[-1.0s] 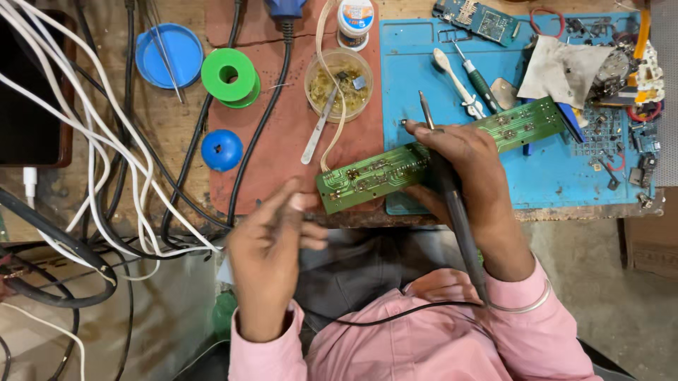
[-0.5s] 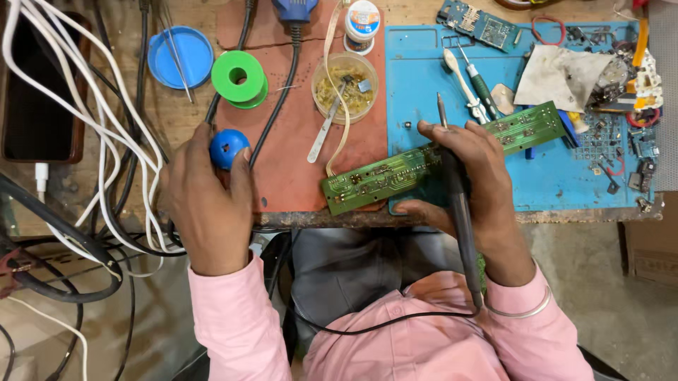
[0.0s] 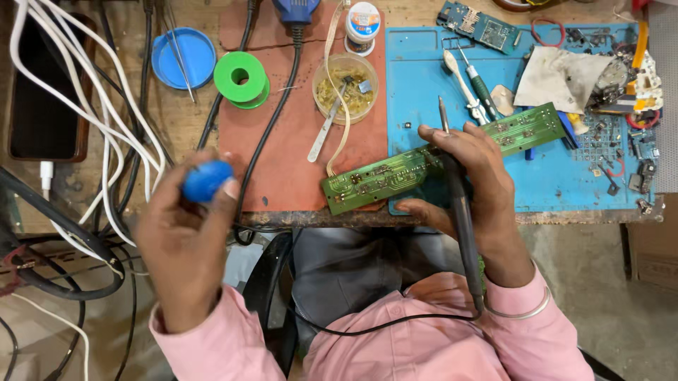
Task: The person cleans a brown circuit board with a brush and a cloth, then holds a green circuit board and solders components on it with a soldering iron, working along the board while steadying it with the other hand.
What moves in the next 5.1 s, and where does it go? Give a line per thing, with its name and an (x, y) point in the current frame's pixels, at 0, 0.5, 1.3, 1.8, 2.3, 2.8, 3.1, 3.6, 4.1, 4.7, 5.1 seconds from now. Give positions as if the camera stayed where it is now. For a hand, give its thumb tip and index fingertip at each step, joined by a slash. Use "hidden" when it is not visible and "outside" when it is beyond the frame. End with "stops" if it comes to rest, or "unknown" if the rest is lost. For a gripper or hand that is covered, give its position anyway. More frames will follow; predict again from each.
dark grey soldering iron: (461, 214) (454, 272) (480, 249) (473, 254) (473, 252) (472, 251) (469, 256) (463, 261) stops
round blue desoldering wick spool: (208, 181) (362, 259) (332, 233) (335, 235) (339, 235) (340, 236) (339, 238) (338, 236) stops
left hand: (234, 188)/(211, 159) (380, 257)/(384, 245) (347, 211)/(342, 206) (349, 214)/(344, 210) (352, 210)/(347, 207) (353, 213)/(349, 209) (352, 215)/(348, 211) (352, 214)/(347, 212) (350, 212)/(346, 210) (348, 215)/(340, 212) (345, 216)/(341, 213)
right hand: (399, 207)/(441, 140) (400, 249)/(411, 232) (415, 211)/(430, 176) (390, 213)/(405, 195) (392, 209)/(405, 193) (392, 208)/(405, 193) (389, 213)/(403, 196) (384, 215)/(397, 198) stops

